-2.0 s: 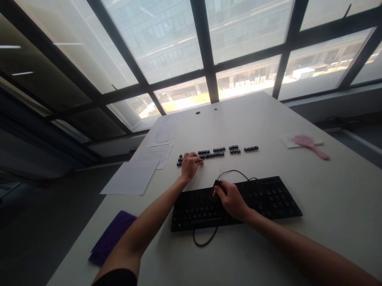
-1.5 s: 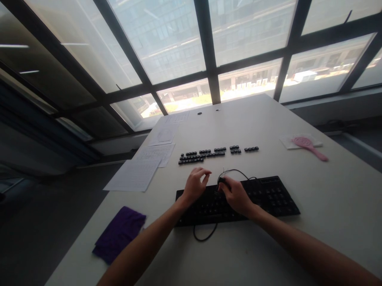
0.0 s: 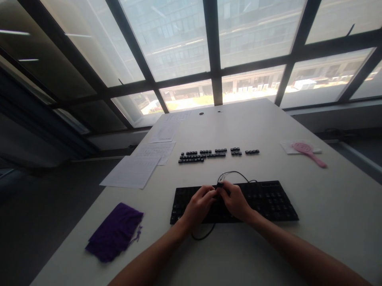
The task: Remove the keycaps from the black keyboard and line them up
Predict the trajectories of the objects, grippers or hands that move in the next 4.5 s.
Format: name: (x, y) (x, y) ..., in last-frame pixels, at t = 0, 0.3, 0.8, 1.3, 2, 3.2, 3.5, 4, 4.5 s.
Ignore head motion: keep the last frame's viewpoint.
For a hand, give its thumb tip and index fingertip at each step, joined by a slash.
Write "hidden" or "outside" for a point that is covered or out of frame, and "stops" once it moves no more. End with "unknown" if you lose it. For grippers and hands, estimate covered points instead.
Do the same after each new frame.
black wire keycap puller: (220, 185) (222, 182) (224, 179) (224, 178) (225, 179) (225, 182) (225, 182) (229, 177) (227, 179)
black keycap: hidden hidden (219, 188) (211, 174) (206, 159) stops
black keycap: hidden hidden hidden hidden hidden hidden hidden (217, 174) (210, 159)
left hand: (214, 198)/(218, 194) (214, 194)/(217, 193) (216, 194)/(222, 192) (212, 176)/(213, 174) (205, 159)/(206, 157) (219, 196)/(219, 191) (218, 196)/(225, 191) (216, 177)/(217, 176) (211, 162)/(211, 161)
right hand: (219, 188)/(219, 192) (220, 186)/(219, 191) (223, 182)/(222, 187) (222, 181)/(222, 188) (224, 180)/(222, 186) (224, 185)/(223, 189) (224, 185)/(224, 190) (227, 181)/(226, 187) (226, 182)/(224, 188)

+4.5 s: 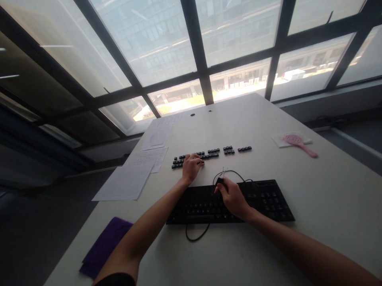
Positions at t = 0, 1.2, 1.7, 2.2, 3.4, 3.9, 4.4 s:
black wire keycap puller: (220, 181) (218, 190) (220, 186) (224, 181) (222, 189) (225, 188) (225, 183)
black keycap: hidden hidden hidden (211, 182) (206, 162) stops
left hand: (204, 164)/(204, 164) (219, 206)/(218, 201) (216, 200)/(217, 194) (212, 183)/(214, 181) (218, 194)/(223, 195) (225, 202)/(224, 199) (222, 199)/(226, 194)
right hand: (218, 184)/(217, 191) (220, 193)/(223, 199) (219, 189)/(219, 192) (222, 185)/(223, 191) (223, 193)/(225, 198) (227, 191)/(227, 197) (225, 187)/(227, 192)

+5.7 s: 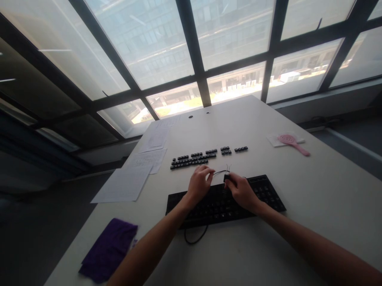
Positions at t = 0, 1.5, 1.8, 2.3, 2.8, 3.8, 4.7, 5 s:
black wire keycap puller: (227, 177) (230, 183) (230, 182) (231, 181) (240, 177) (238, 182) (237, 188) (236, 189)
black keycap: hidden hidden (226, 190) (212, 161) stops
left hand: (213, 173)/(216, 172) (224, 196)/(228, 193) (223, 188)/(224, 187) (214, 162)/(214, 162) (213, 162)/(213, 162) (233, 200)/(233, 192) (233, 198)/(234, 195) (233, 201)/(234, 196)
right hand: (227, 181)/(227, 187) (229, 186)/(230, 191) (230, 185)/(229, 190) (229, 184)/(230, 191) (237, 179)/(236, 185) (237, 185)/(236, 190) (234, 190)/(239, 200) (234, 191)/(238, 195)

